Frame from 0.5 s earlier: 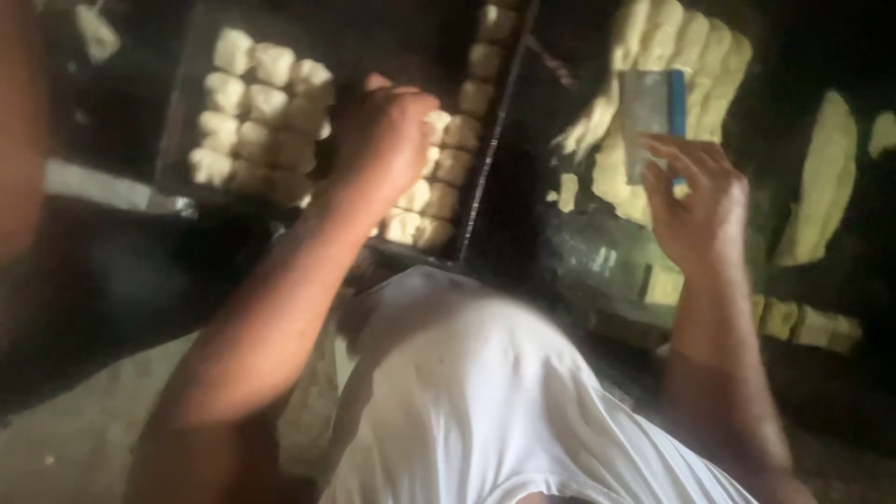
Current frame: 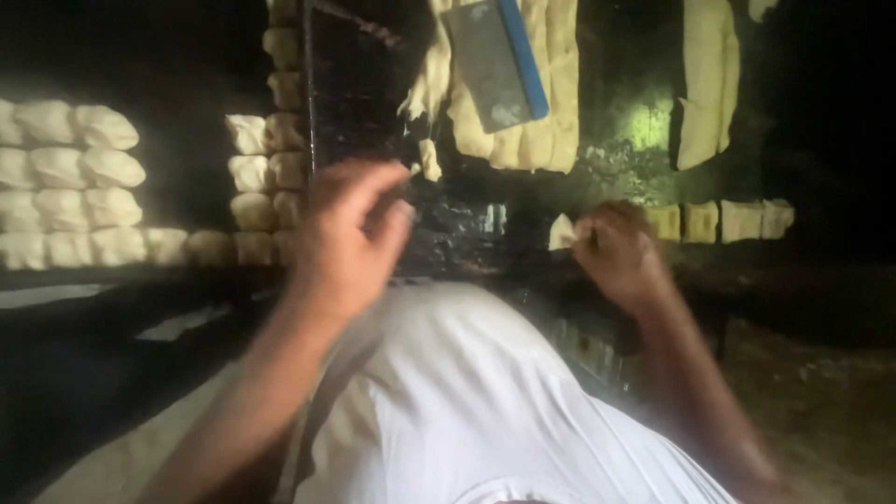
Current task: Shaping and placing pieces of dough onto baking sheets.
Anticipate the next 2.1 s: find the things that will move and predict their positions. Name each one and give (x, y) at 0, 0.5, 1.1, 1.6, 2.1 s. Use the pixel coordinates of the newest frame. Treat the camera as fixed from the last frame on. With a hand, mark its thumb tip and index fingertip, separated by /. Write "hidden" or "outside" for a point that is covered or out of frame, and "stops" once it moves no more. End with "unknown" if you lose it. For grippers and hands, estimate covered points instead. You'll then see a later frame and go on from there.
cut dough piece: (564, 232) (410, 124) (492, 170) (492, 203) (464, 220)
left hand: (408, 212)/(399, 168) (411, 140)/(400, 130) (493, 197)/(502, 166) (478, 180)/(500, 181) (470, 224)/(450, 216)
right hand: (578, 237)/(582, 229) (441, 179)/(441, 160) (501, 153)/(507, 130) (487, 221)/(490, 194) (486, 197)/(482, 180)

